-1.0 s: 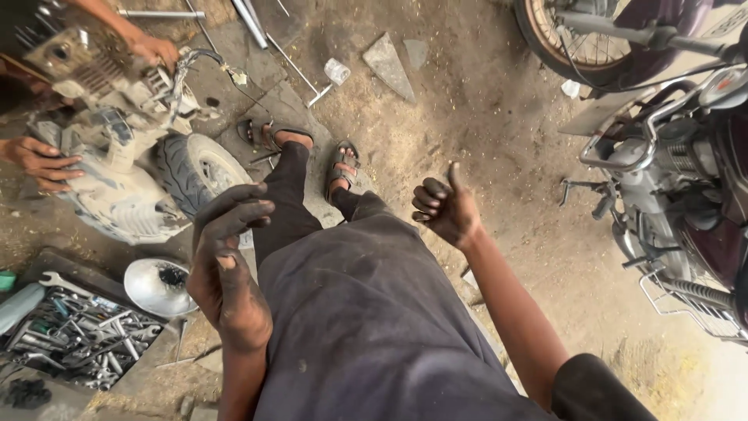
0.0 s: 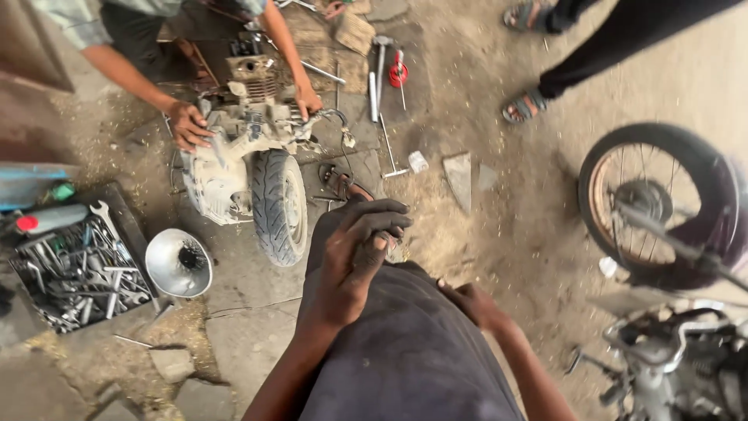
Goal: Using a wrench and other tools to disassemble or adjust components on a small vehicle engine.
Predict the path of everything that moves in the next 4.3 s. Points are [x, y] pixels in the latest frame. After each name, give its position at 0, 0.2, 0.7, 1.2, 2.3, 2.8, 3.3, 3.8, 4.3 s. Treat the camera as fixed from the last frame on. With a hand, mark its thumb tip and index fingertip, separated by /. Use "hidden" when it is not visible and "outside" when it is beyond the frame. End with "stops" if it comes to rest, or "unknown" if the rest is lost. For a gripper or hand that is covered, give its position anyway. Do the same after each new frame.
left hand: [382, 233]/[403, 221] [369, 235]/[390, 222] [385, 177]/[394, 172] [293, 217]/[294, 221] [370, 198]/[367, 200] [376, 108]/[374, 112] [330, 63]/[328, 67] [406, 43]/[403, 53] [322, 115]/[323, 121]
right hand: [441, 281]/[448, 313] [436, 283]/[447, 316] [444, 290]/[447, 296] [456, 251]/[462, 266] [496, 174]/[496, 183] [502, 125]/[495, 134] outside [287, 12]/[292, 17] [275, 72]/[280, 75]

